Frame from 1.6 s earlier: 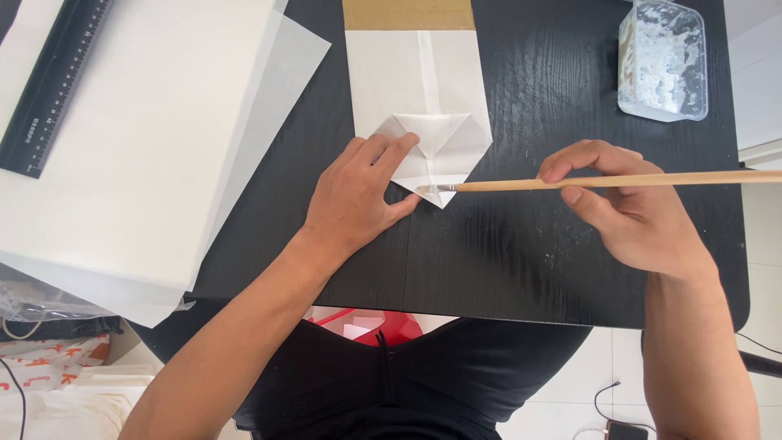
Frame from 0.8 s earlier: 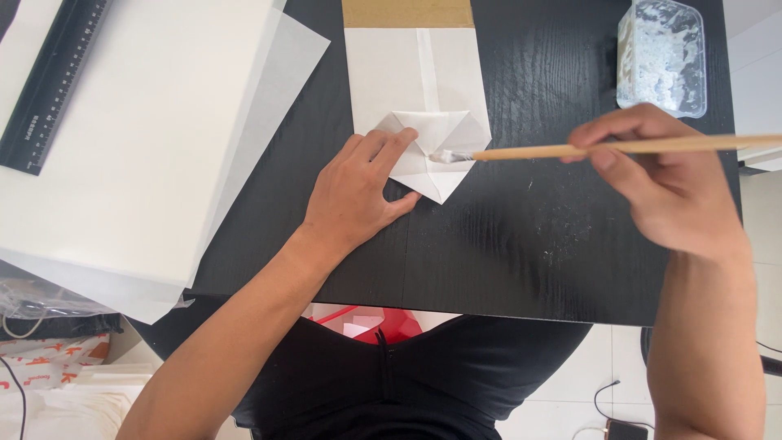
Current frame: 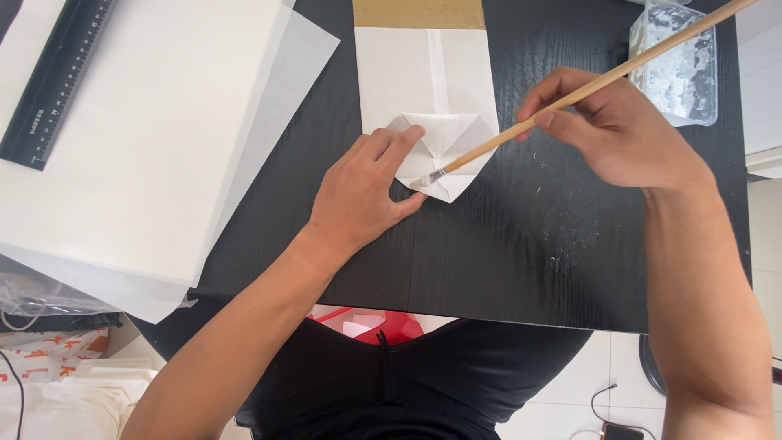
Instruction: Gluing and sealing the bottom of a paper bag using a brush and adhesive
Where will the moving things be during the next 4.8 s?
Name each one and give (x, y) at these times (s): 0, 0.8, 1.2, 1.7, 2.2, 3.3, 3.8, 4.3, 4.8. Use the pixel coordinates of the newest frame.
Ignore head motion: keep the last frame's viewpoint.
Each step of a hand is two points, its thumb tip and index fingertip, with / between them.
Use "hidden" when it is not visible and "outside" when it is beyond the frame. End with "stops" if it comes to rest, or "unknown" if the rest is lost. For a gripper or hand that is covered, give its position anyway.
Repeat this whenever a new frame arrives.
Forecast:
wooden-handled glue brush: (589, 89) (577, 87) (609, 87) (612, 159) (623, 166) (609, 103) (614, 106) (622, 191) (636, 217)
left hand: (419, 193)/(418, 134) (420, 194)/(420, 136) (423, 193)/(422, 138) (429, 189)/(430, 144) (430, 190)/(433, 147) (425, 192)/(434, 135) (427, 191)/(435, 134) (437, 188)/(445, 144) (441, 194)/(451, 149)
right hand: (539, 111)/(519, 124) (539, 100)/(521, 115) (571, 94)/(549, 106) (561, 158)/(548, 169) (573, 161)/(560, 171) (525, 126)/(511, 137) (553, 117)/(536, 135) (567, 174)/(559, 194) (612, 194)/(600, 215)

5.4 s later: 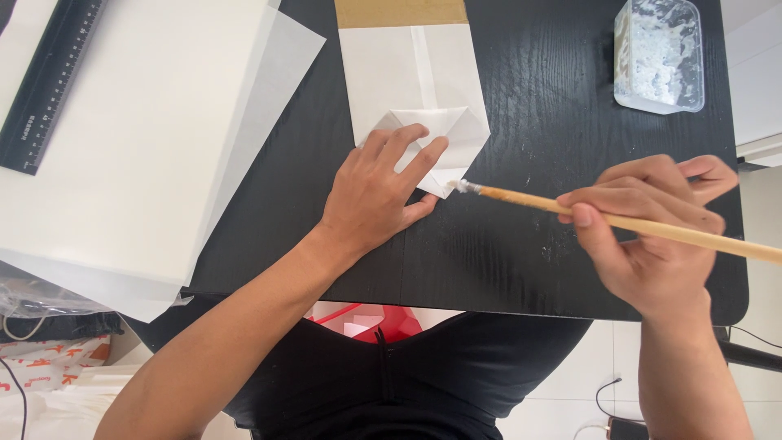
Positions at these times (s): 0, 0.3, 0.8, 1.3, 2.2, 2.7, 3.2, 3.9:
wooden-handled glue brush: (621, 221) (623, 215) (620, 222) (619, 201) (612, 176) (627, 210) (732, 102) (692, 113)
left hand: (433, 187)/(440, 141) (432, 188)/(440, 144) (434, 189)/(439, 143) (433, 188)/(440, 142) (424, 186)/(429, 130) (425, 189)/(431, 138) (407, 184)/(416, 140) (407, 165)/(399, 122)
right hand: (573, 196)/(565, 213) (602, 194)/(590, 212) (580, 201)/(567, 220) (575, 185)/(564, 203) (573, 167)/(559, 184) (614, 199)/(594, 213) (719, 95)/(725, 81) (766, 99)/(759, 93)

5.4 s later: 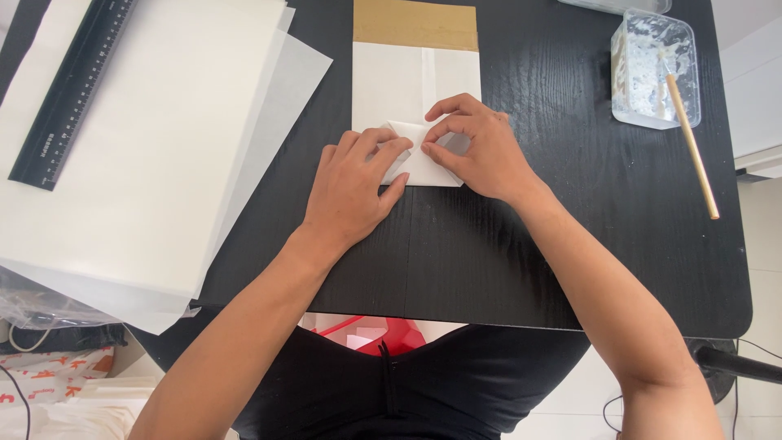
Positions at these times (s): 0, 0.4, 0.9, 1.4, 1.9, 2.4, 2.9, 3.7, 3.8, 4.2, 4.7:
white paper bag with brown top band: (415, 90) (419, 89) (420, 87) (423, 88) (424, 85) (421, 86) (405, 83) (403, 80) (404, 82) (409, 81) (416, 95)
left hand: (405, 175)/(408, 147) (391, 168)/(402, 151) (413, 186)/(407, 154) (405, 186)/(381, 183) (408, 172)/(417, 138) (406, 166)/(421, 149) (431, 139)/(425, 122) (424, 146)/(431, 97) (423, 148)/(431, 103) (428, 156)/(432, 128) (429, 199)/(422, 189)
right hand: (428, 147)/(423, 144) (425, 143)/(423, 134) (423, 143)/(433, 102) (425, 144)/(436, 103) (432, 159)/(435, 104) (462, 167)/(454, 115) (413, 256)/(422, 185) (438, 142)/(438, 104) (442, 143)/(441, 109) (451, 143)/(449, 131) (458, 186)/(459, 185)

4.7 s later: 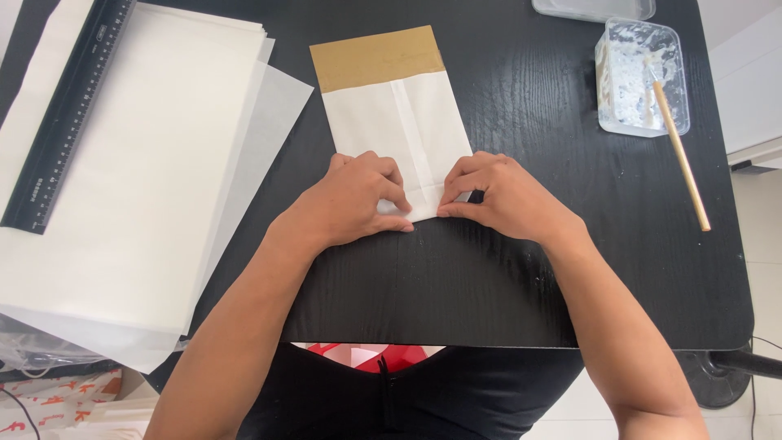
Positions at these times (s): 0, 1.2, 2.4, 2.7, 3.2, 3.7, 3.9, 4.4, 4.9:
white paper bag with brown top band: (393, 122) (396, 116) (402, 123) (407, 140) (426, 298) (413, 305) (387, 318) (309, 433) (348, 370)
left hand: (413, 224)/(406, 214) (392, 168)/(402, 163) (408, 191)/(411, 185) (421, 289)/(410, 227) (401, 418)/(414, 409) (374, 420)/(348, 360) (358, 432)/(349, 391) outside (209, 392)/(197, 410)
right hand: (440, 211)/(441, 210) (446, 175)/(443, 157) (433, 194)/(433, 176) (443, 264)/(441, 228) (470, 413)/(432, 388) (451, 401)/(441, 360) (440, 414)/(425, 379) outside/(404, 420) (456, 405)/(451, 389)

